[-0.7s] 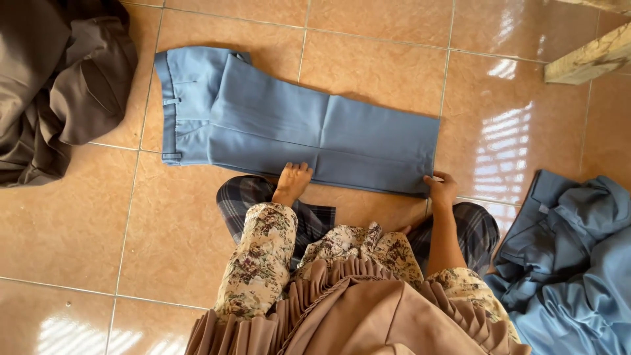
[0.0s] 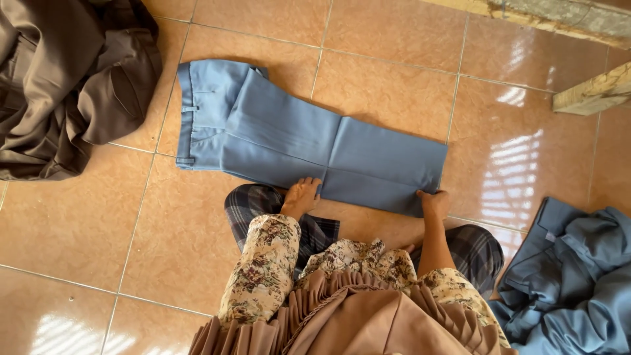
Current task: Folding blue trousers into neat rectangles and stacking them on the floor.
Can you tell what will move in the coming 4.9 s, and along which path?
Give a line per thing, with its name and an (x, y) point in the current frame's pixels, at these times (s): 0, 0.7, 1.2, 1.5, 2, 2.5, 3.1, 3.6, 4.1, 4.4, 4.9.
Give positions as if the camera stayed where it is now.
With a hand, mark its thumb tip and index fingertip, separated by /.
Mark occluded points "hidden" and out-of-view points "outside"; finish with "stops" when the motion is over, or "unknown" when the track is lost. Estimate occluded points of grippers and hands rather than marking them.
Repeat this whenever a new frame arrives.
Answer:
blue trousers: (301, 140) (365, 153) (323, 141) (323, 141) (323, 141) (323, 141) (322, 148) (351, 157) (374, 166) (362, 167) (355, 164)
left hand: (317, 196)/(316, 184) (420, 222)/(421, 205) (336, 156)/(342, 158) (339, 172)/(332, 157) (351, 174)/(354, 157) (376, 154)/(380, 136) (350, 189)/(345, 167) (379, 202)/(373, 187) (371, 167)/(377, 169) (332, 173)/(327, 169) (345, 180)/(345, 162)
right hand: (418, 192)/(434, 193) (554, 186)/(552, 167) (363, 173)/(375, 152) (398, 177)/(407, 166) (394, 183)/(402, 168) (388, 151)/(396, 134) (430, 196)/(452, 188) (478, 194)/(481, 192) (393, 176)/(406, 163) (370, 191)/(373, 179) (377, 189)/(382, 174)

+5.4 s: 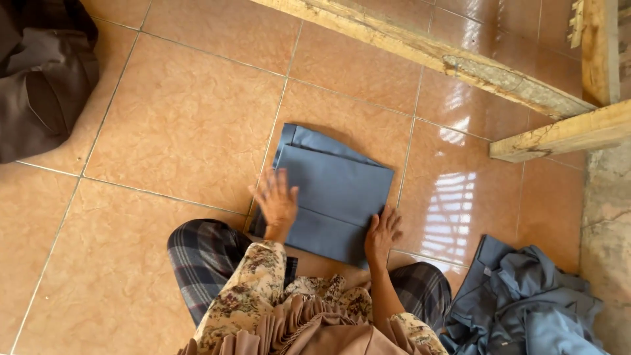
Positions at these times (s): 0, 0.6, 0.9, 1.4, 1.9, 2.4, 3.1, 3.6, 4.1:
blue trousers: (326, 192) (326, 192) (326, 192) (322, 215) (338, 217) (362, 211) (328, 214) outside (76, 307)
left hand: (297, 186)/(284, 170) (291, 176)/(288, 157) (276, 203)/(260, 185) (283, 218)/(263, 212) (348, 204)/(327, 183) (325, 247)/(307, 250) (304, 236)/(293, 228) (5, 349)/outside (137, 351)/outside
right hand: (371, 215)/(381, 203) (372, 185)/(381, 171) (350, 211)/(368, 190) (324, 263)/(331, 230) (323, 245)/(322, 235) (356, 243)/(342, 242) (391, 200)/(392, 203) (149, 182)/(169, 165) (181, 248)/(195, 220)

